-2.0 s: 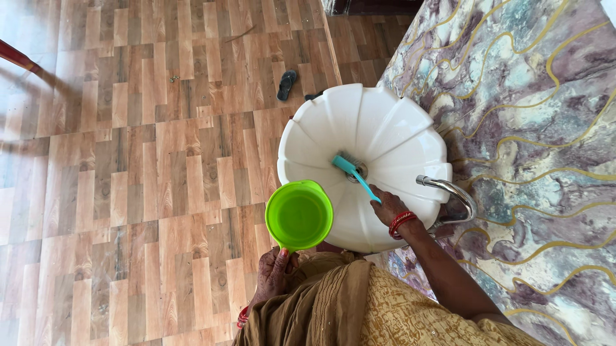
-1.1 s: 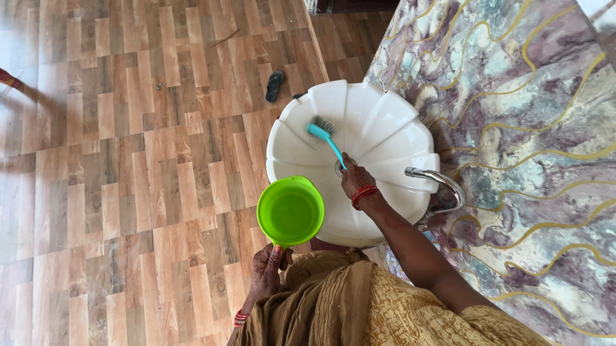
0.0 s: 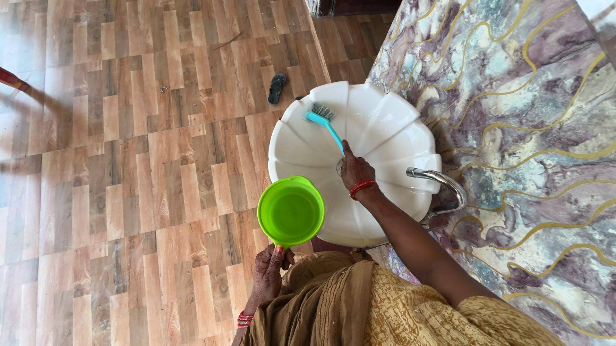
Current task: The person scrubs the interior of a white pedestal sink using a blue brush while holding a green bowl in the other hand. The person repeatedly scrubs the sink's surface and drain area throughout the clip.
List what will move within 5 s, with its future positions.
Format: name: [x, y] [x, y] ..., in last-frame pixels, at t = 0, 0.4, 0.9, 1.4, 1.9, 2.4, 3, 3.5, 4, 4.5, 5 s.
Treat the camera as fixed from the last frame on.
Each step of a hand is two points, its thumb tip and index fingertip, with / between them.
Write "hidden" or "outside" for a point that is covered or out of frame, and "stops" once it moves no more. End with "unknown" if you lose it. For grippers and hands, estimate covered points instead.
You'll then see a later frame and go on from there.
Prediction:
blue scrub brush: [328, 126] [351, 151] [350, 154] [350, 165] [356, 162] [360, 163] [363, 162] [365, 166] [364, 163] [366, 148] [369, 142]
right hand: [345, 163]/[348, 143] [364, 184]/[368, 165] [364, 188]/[368, 170] [363, 193]/[366, 177] [369, 195]/[373, 177] [371, 193]/[376, 179] [378, 190]/[380, 174] [386, 204]/[386, 183] [377, 201]/[381, 180] [378, 182]/[383, 167] [378, 182]/[386, 162]

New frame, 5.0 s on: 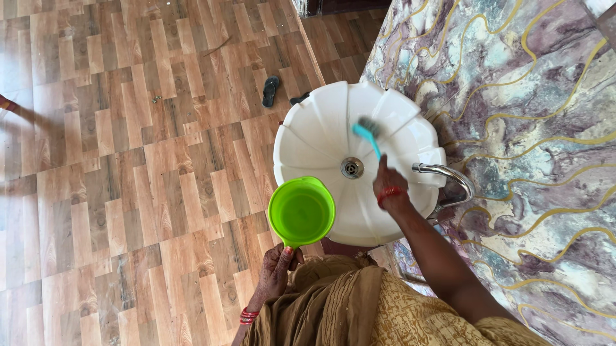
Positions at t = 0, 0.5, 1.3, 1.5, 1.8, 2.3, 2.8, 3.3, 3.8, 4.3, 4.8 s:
blue scrub brush: [371, 137] [369, 124] [363, 162] [382, 126] [374, 165] [381, 168] [384, 165] [375, 168] [374, 182] [371, 177] [393, 185]
right hand: [383, 176]/[388, 156] [378, 161]/[385, 144] [378, 194]/[382, 177] [388, 170]/[397, 148] [385, 198]/[392, 178] [390, 201]/[399, 183] [391, 200]/[402, 182] [385, 197]/[394, 188] [388, 210]/[394, 208] [387, 206]/[389, 203] [412, 210]/[418, 208]

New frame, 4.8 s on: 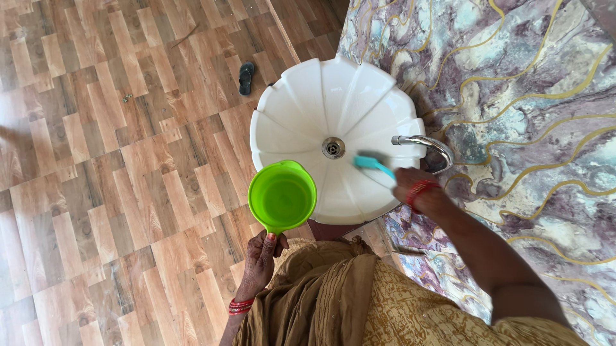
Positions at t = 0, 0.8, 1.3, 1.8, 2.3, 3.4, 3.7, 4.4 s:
blue scrub brush: [376, 165] [361, 162] [359, 157] [349, 164] [350, 178] [348, 184] [335, 183] [304, 179]
green plastic bowl with handle: [282, 196] [282, 193] [282, 192] [284, 193] [284, 193] [286, 191] [267, 201] [252, 217]
left hand: [271, 233]/[285, 247] [270, 230]/[284, 243] [270, 228]/[283, 242] [272, 227]/[285, 243] [272, 228]/[285, 244] [277, 226]/[288, 243] [256, 240]/[268, 243] [240, 258]/[257, 269]
right hand: [397, 188]/[402, 186] [394, 177]/[389, 175] [388, 175]/[387, 171] [379, 178]/[373, 171] [383, 193]/[375, 181] [378, 204]/[372, 199] [360, 203]/[360, 202] [336, 198]/[333, 189]

